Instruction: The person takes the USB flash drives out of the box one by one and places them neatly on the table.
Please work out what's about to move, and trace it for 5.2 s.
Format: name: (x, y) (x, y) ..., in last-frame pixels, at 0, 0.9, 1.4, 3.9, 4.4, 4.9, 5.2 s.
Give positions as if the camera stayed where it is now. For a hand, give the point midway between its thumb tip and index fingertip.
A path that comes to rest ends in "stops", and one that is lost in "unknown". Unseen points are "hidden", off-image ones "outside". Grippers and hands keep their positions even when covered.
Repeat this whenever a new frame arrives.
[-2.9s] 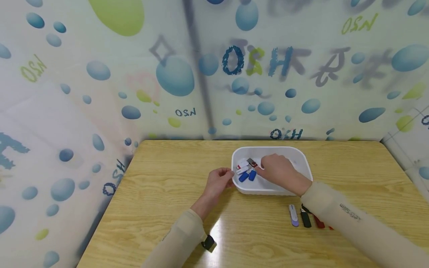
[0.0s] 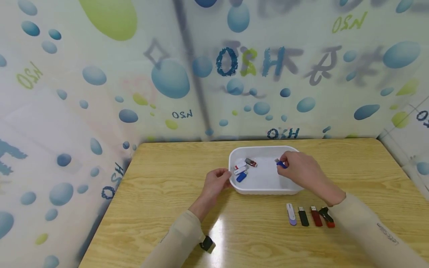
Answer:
blue USB flash drive: (281, 164) (319, 166) (344, 174) hidden hidden (378, 216) (378, 216)
right hand: (277, 168) (315, 172) (342, 178) unknown

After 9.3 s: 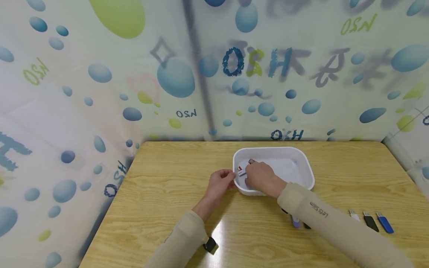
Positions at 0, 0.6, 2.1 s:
right hand: (245, 179) (250, 177) (314, 170)

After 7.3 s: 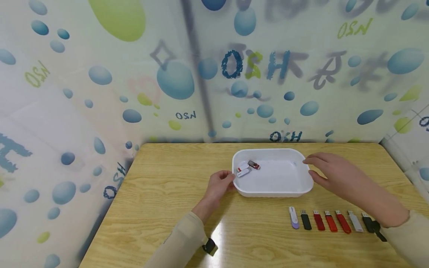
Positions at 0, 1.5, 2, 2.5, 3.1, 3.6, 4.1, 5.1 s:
red and silver swivel USB drive: (254, 165) (254, 164) (253, 165) (256, 168) (258, 171) (258, 172) (262, 172) (286, 162)
right hand: (304, 170) (254, 168) (251, 170) (254, 171) (252, 169) (255, 173) (260, 175) (281, 167)

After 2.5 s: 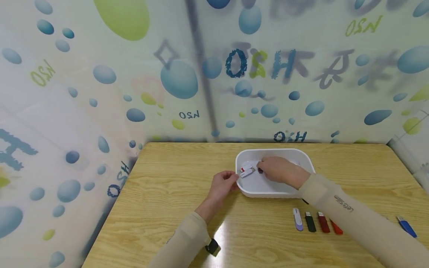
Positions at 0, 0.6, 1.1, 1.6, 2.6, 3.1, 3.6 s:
red and silver swivel USB drive: (259, 168) (262, 172) (262, 172) (265, 172) (290, 163) (307, 163) (332, 166)
right hand: (258, 172) (255, 170) (258, 174) (263, 176) (286, 167) (303, 169) (326, 171)

